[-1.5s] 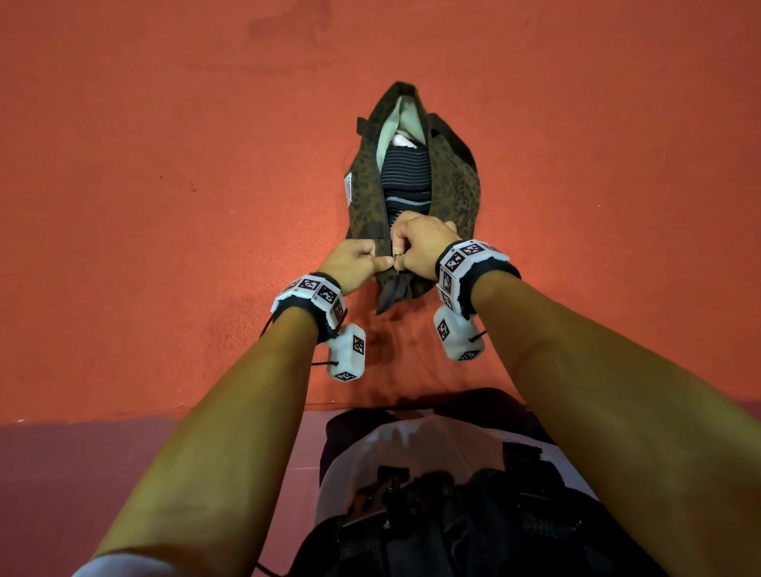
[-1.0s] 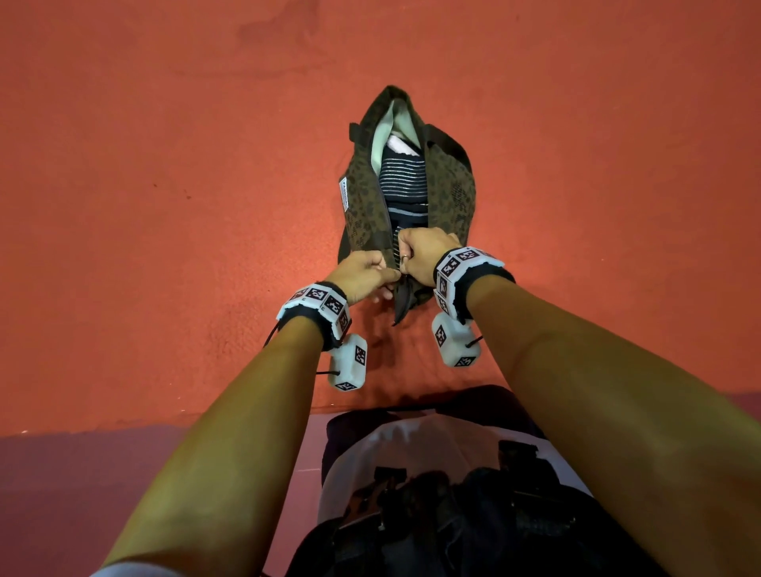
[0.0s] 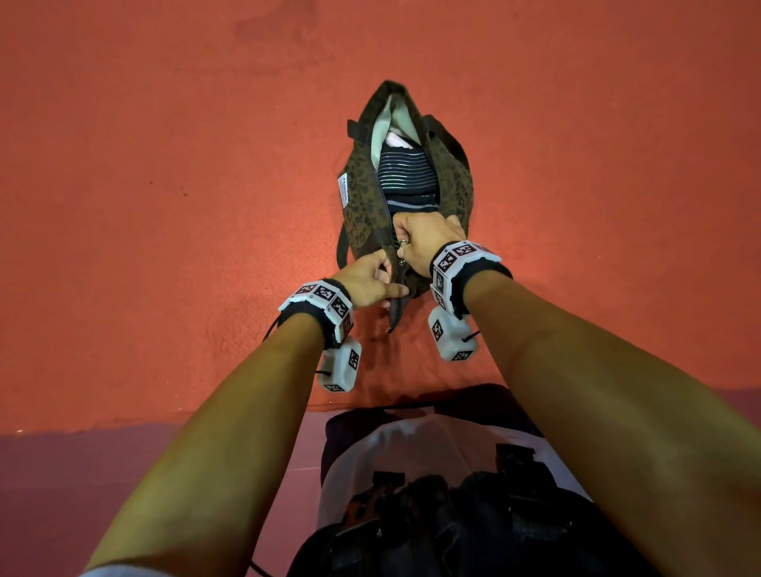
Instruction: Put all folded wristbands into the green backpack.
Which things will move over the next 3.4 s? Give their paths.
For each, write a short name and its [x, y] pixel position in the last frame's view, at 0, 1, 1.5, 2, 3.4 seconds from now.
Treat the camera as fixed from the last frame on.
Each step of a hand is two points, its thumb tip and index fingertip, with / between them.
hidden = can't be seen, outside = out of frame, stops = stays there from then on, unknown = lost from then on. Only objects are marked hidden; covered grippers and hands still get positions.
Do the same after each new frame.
green leopard-print bag: [405, 198] [405, 194] [410, 194] [406, 213] [398, 226]
left hand: [407, 289]/[388, 275] [385, 211]/[364, 221] [422, 201]/[403, 204] [406, 276]/[402, 247] [403, 287]/[401, 249]
right hand: [410, 246]/[410, 243] [441, 209]/[456, 212] [439, 188]/[444, 204] [430, 215]/[435, 229] [400, 251]/[398, 248]

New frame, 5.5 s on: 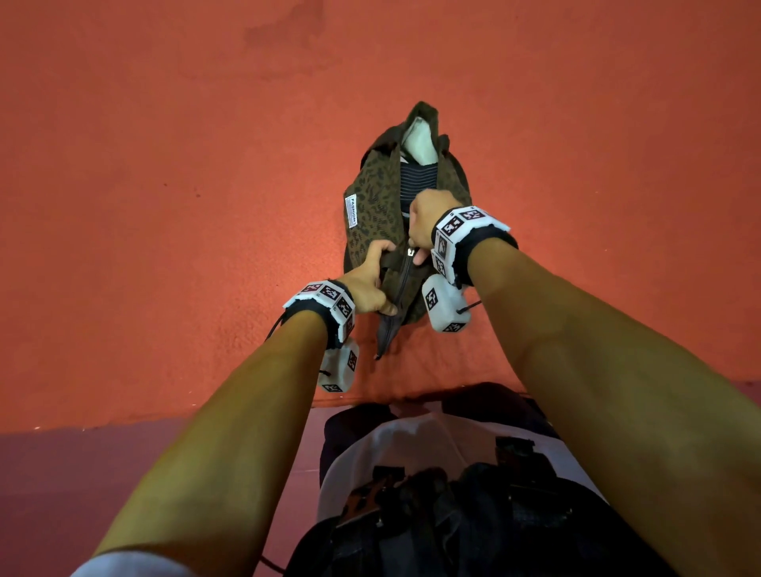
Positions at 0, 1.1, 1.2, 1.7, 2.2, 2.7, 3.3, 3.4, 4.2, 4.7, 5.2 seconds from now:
green leopard-print bag: [402, 226] [409, 218] [408, 219] [414, 214] [412, 211] [412, 214] [416, 217] [414, 218] [564, 202] [747, 304] outside
left hand: [394, 314]/[403, 253] [402, 259]/[391, 249] [400, 258]/[390, 248] [398, 278]/[391, 260] [404, 235]/[395, 245] [404, 213]/[395, 225] [429, 181]/[405, 194] [418, 179]/[400, 187] [575, 148]/[559, 153] outside outside
right hand: [413, 231]/[416, 231] [426, 194]/[421, 198] [425, 190]/[420, 194] [441, 107]/[436, 108] [437, 100]/[427, 97] [408, 166]/[433, 179] [393, 240]/[411, 244] [399, 240]/[411, 246] [568, 235]/[584, 239] [754, 347]/[760, 361] outside

